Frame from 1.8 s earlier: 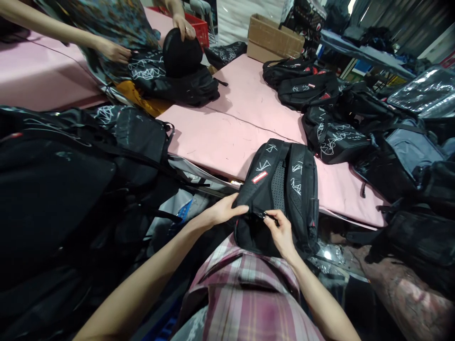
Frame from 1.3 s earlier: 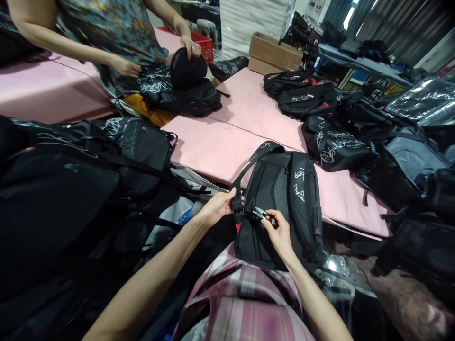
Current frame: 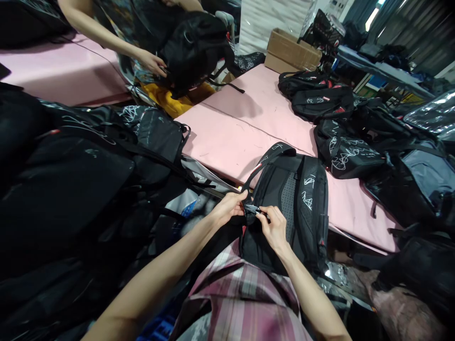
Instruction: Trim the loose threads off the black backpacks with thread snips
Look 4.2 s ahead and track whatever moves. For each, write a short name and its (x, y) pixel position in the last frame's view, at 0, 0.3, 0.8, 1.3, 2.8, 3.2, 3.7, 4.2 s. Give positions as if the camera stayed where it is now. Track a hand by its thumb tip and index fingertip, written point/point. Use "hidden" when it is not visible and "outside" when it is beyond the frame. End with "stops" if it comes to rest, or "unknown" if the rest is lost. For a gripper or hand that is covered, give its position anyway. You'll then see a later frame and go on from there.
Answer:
left hand: (251, 191)/(253, 200) (250, 190)/(252, 200) (253, 192)/(253, 202) (243, 202)/(241, 202) (245, 203)/(246, 203) stops
right hand: (259, 213)/(257, 211) (264, 211)/(262, 210) (252, 216)/(253, 206) (252, 254)/(247, 253) (259, 216)/(260, 215) stops

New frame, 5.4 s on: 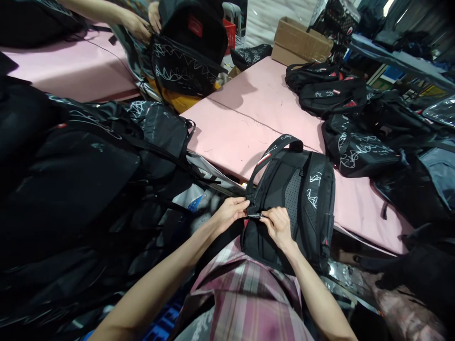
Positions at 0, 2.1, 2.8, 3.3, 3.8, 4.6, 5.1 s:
black backpack with white-patterned straps: (289, 208) hidden (300, 215) stops
thread snips: (257, 216) (293, 229) (292, 238) (295, 239) (289, 239) (286, 237) (295, 241)
right hand: (262, 219)/(262, 217) (293, 236)/(288, 228) (297, 245)/(296, 241) (300, 243)/(297, 242) (294, 243)/(294, 242) (294, 241)/(292, 241) (288, 247)/(286, 240)

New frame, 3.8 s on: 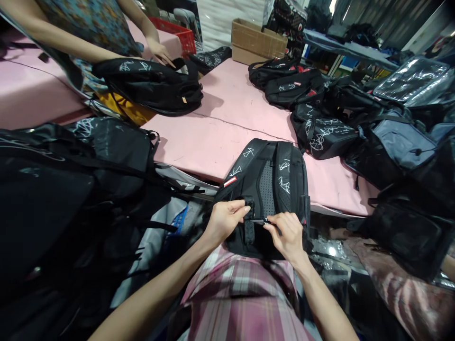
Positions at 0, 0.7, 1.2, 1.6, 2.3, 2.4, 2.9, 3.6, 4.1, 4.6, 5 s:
black backpack with white-patterned straps: (265, 197) (265, 196) (266, 196) (265, 194) (266, 195) (267, 195) (266, 195) (268, 196) (277, 196) stops
thread snips: (262, 222) (260, 221) (267, 222) (271, 205) (266, 215) (266, 215) (265, 217) (323, 232) (323, 229) (320, 226) (317, 222)
left hand: (252, 209)/(251, 214) (251, 209)/(246, 216) (252, 210)/(248, 212) (243, 216)/(243, 207) (253, 216)/(253, 217) (253, 216)/(253, 216) (255, 217)/(255, 214) (290, 228)/(286, 225) (309, 209)/(300, 210) (308, 210)/(299, 212) (306, 211)/(299, 213)
right hand: (267, 224)/(267, 224) (267, 222)/(266, 223) (261, 229)/(259, 224) (258, 208)/(261, 215) (268, 217)/(264, 216) (268, 217)/(264, 216) (259, 217)/(259, 215) (316, 230)/(309, 231) (325, 233)/(324, 229) (324, 228)/(322, 226) (321, 223)/(319, 222)

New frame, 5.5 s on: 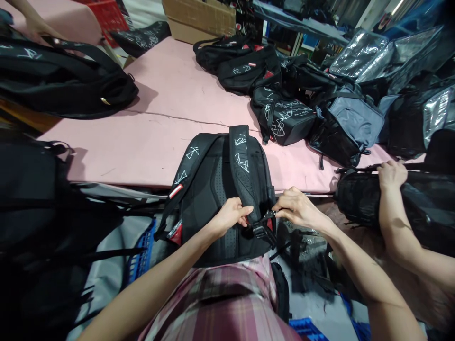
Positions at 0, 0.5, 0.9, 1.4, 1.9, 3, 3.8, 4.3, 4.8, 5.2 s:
thread snips: (270, 214) (265, 219) (273, 211) (278, 211) (263, 209) (267, 200) (260, 213) (259, 213) (258, 213) (268, 202)
left hand: (258, 209)/(250, 213) (257, 208)/(249, 212) (240, 221)/(232, 215) (246, 201)/(250, 196) (248, 204)/(252, 200) stops
right hand: (273, 217)/(272, 214) (268, 217)/(266, 216) (274, 214)/(272, 210) (278, 213)/(276, 208) (268, 213)/(266, 210) (270, 202)/(269, 199) (262, 217)/(261, 211) (262, 215)/(261, 209) (261, 215)/(259, 209) (270, 205)/(268, 202)

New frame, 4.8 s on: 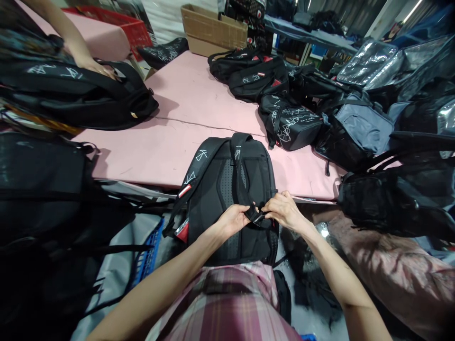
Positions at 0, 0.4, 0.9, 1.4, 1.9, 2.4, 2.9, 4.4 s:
thread snips: (262, 215) (271, 205) (266, 219) (264, 218) (263, 218) (284, 218) (278, 226) (276, 229)
right hand: (264, 218)/(262, 212) (273, 208)/(271, 206) (270, 220)/(268, 216) (268, 219)/(266, 216) (267, 218)/(266, 216) (286, 221)/(285, 218) (283, 228)/(284, 228) (282, 232)/(282, 230)

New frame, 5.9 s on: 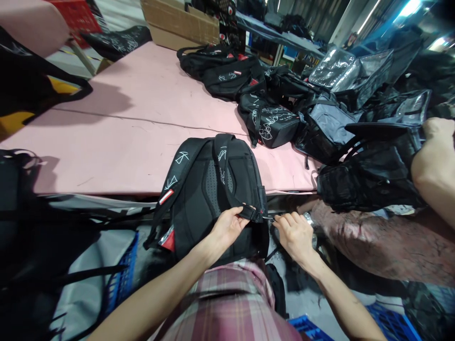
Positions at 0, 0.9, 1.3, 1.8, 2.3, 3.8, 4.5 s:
black backpack with white-patterned straps: (214, 197) (214, 197) (216, 197) (219, 200) (226, 197) (219, 201) (223, 205)
thread snips: (271, 218) (267, 221) (268, 220) (289, 213) (285, 217) (291, 210) (283, 236)
left hand: (243, 210)/(245, 204) (244, 210)/(245, 205) (243, 210)/(245, 205) (256, 224)/(251, 228) (263, 222)/(262, 221) (251, 226)/(257, 242) (270, 225)/(267, 228)
right hand: (275, 222)/(275, 221) (272, 223)/(272, 221) (273, 222)/(272, 221) (281, 214)/(280, 216) (279, 218)/(277, 215) (280, 210)/(284, 219) (289, 244)/(288, 240)

